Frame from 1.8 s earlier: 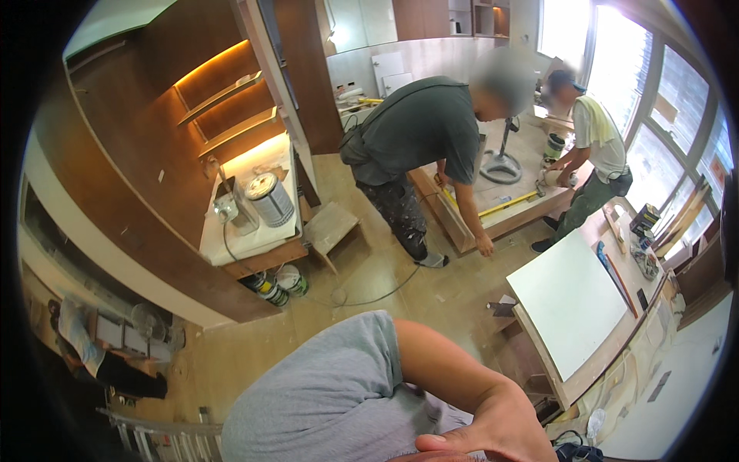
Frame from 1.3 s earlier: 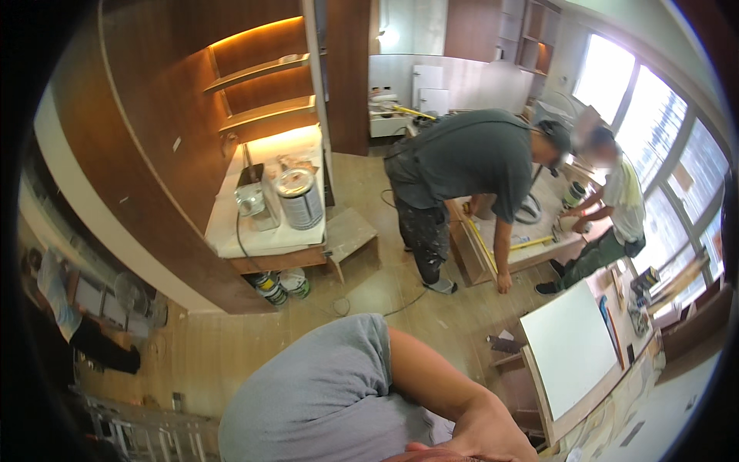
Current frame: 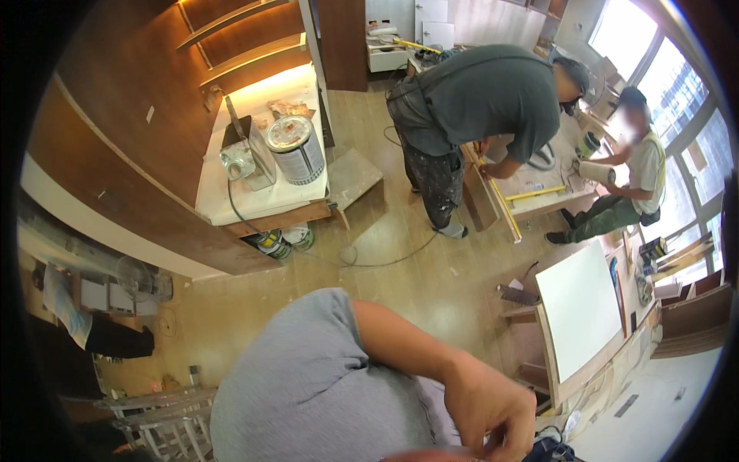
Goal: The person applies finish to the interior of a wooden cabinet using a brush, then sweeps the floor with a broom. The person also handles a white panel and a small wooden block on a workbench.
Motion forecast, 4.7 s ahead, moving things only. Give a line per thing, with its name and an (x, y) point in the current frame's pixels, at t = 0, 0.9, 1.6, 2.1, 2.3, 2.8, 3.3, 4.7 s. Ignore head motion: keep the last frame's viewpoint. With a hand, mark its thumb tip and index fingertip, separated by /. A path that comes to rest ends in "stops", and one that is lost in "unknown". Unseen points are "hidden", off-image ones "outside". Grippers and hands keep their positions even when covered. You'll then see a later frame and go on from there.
paintbrush with yellow and blue handle: hidden (461, 396) (456, 421) (498, 418) (485, 423) (512, 431) (548, 421) (570, 421)
left hand: outside/(476, 461) (355, 312)/(345, 314) (390, 318)/(388, 317) (442, 333)/(435, 330) (447, 332)/(439, 329) (527, 316)/(519, 314) (545, 311)/(539, 310) (586, 351)/(583, 349)
right hand: (462, 393)/(465, 388) (457, 397)/(459, 393) (452, 421)/(453, 419) (495, 417)/(497, 415) (484, 420)/(485, 418) (517, 431)/(517, 431) (567, 406)/(554, 414) (572, 419)/(570, 424)

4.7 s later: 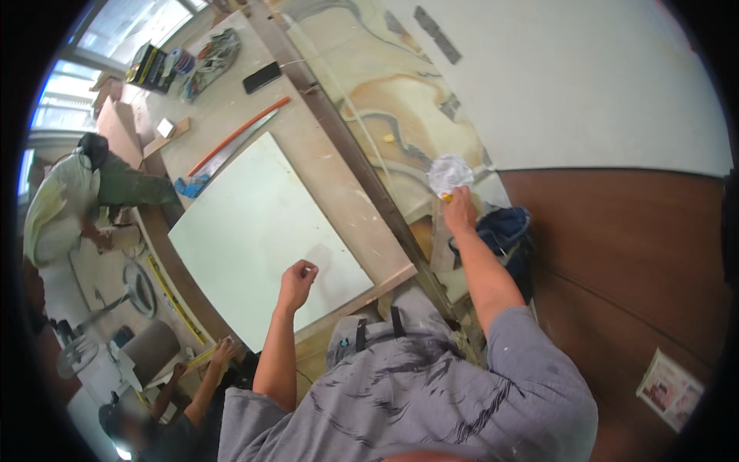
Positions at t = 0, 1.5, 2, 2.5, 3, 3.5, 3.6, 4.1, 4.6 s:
paintbrush with yellow and blue handle: (448, 201) (467, 164) (465, 160) (455, 160) (464, 146) (464, 143) (463, 144) (467, 147) (466, 167)
black smartphone: (262, 77) (256, 77) (299, 83) (377, 100) (422, 96) (434, 97) stops
crumpled white cloth: (449, 176) (447, 183) (445, 181) (437, 169) (436, 101) stops
left hand: (316, 269)/(314, 272) (250, 92)/(250, 69) (302, 91)/(296, 77) (379, 98)/(377, 103) (431, 96)/(423, 101) (443, 102)/(415, 97) (444, 104)/(417, 100) (368, 309)/(369, 306) (286, 351)/(306, 352)
right hand: (445, 198)/(453, 196) (464, 163)/(474, 157) (461, 163)/(471, 157) (443, 166)/(453, 163) (449, 155)/(472, 138) (446, 157)/(472, 138) (445, 158)/(472, 139) (440, 158)/(453, 140) (414, 229)/(417, 228)

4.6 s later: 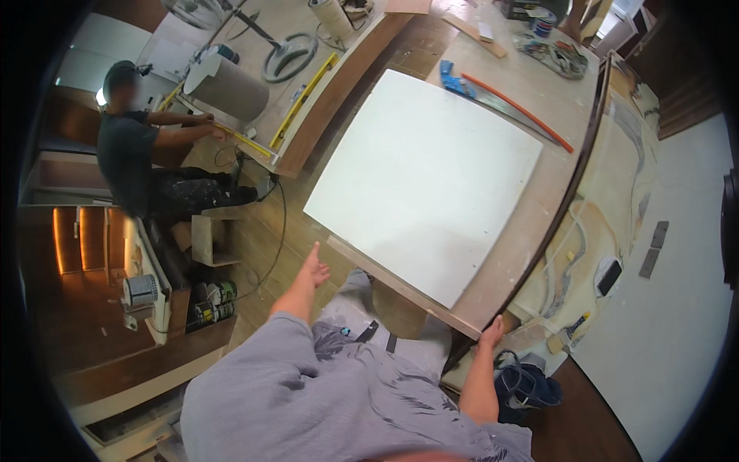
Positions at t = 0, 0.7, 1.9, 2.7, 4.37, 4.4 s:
left hand: (316, 242)/(319, 261) (321, 247)/(330, 251) (225, 337)/(231, 325) (234, 359)/(243, 349) (266, 364)/(273, 365) (267, 364)/(273, 364)
right hand: (499, 314)/(496, 316) (503, 316)/(514, 315) (262, 334)/(259, 321) (265, 345)/(264, 343) (380, 248)/(378, 244) (380, 248)/(377, 243)

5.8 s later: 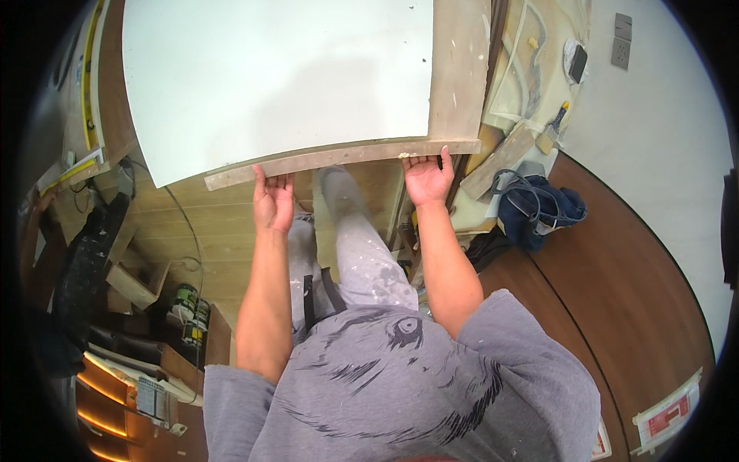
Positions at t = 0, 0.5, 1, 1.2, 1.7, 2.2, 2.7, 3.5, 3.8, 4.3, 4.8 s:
wooden workbench: (358, 64) (360, 60) outside outside outside (156, 12) (151, 27) (188, 7) (179, 5) stops
left hand: (254, 167)/(268, 157) (254, 164)/(271, 154) (274, 168)/(272, 165) (250, 174)/(248, 171) (175, 189)/(177, 185) (137, 189)/(140, 184) (136, 188)/(140, 181) (141, 201)/(145, 199) (218, 265)/(219, 249) (285, 292)/(285, 281) (318, 260)/(315, 257)
right hand: (446, 146)/(429, 137) (458, 148)/(444, 137) (448, 144)/(436, 132) (426, 151)/(415, 141) (332, 174)/(326, 160) (259, 182)/(261, 167) (247, 182)/(250, 169) (244, 206)/(250, 199) (304, 256)/(329, 238) (383, 248)/(383, 246) (421, 243)/(421, 244)

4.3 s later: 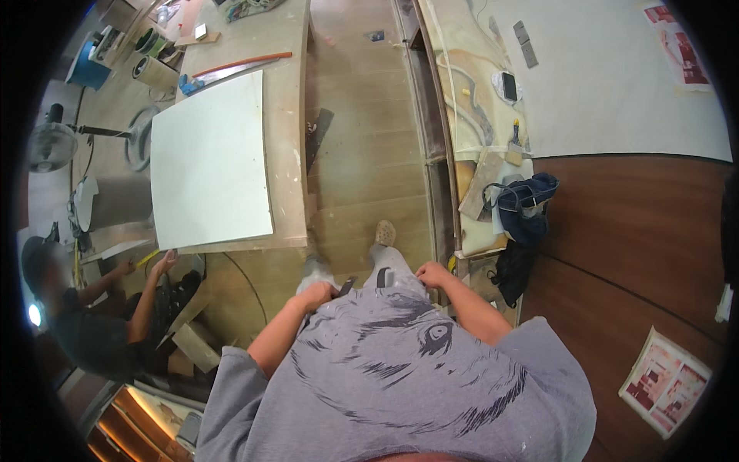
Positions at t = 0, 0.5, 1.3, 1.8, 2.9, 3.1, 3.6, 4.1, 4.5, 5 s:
left hand: (338, 305)/(338, 301) (356, 257)/(354, 257) (346, 119)/(341, 116) (364, 118)/(350, 116) (333, 84)/(327, 86) (332, 82)/(328, 84) (331, 82)/(329, 82) (338, 78)/(339, 81) (351, 89)/(346, 88) (355, 82)/(349, 83)
right hand: (415, 276)/(416, 277) (439, 258)/(440, 259) (428, 112)/(427, 112) (428, 8)/(429, 4) outside outside outside (428, 2)/outside stops

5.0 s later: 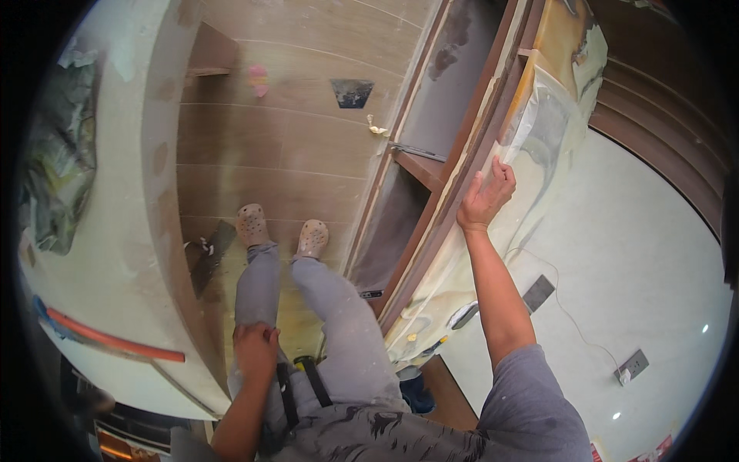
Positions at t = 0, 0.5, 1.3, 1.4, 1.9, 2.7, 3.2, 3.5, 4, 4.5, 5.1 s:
left hand: (276, 334)/(267, 336) (276, 298)/(269, 298) (260, 231)/(259, 222) (260, 227)/(259, 219) (282, 228)/(278, 222) (301, 229)/(298, 229) (282, 232)/(278, 233) (262, 280)/(262, 261) (272, 185)/(271, 176) (383, 43)/(370, 51) (361, 175)/(344, 146)
right hand: (478, 175)/(496, 157) (472, 179)/(490, 162) (385, 173)/(387, 155) (387, 174)/(388, 155) (331, 195)/(341, 186) (361, 233)/(373, 207) (344, 236)/(353, 224) (342, 273)/(346, 250) (348, 349)/(345, 344) (292, 324)/(295, 315) (365, 346)/(367, 340)

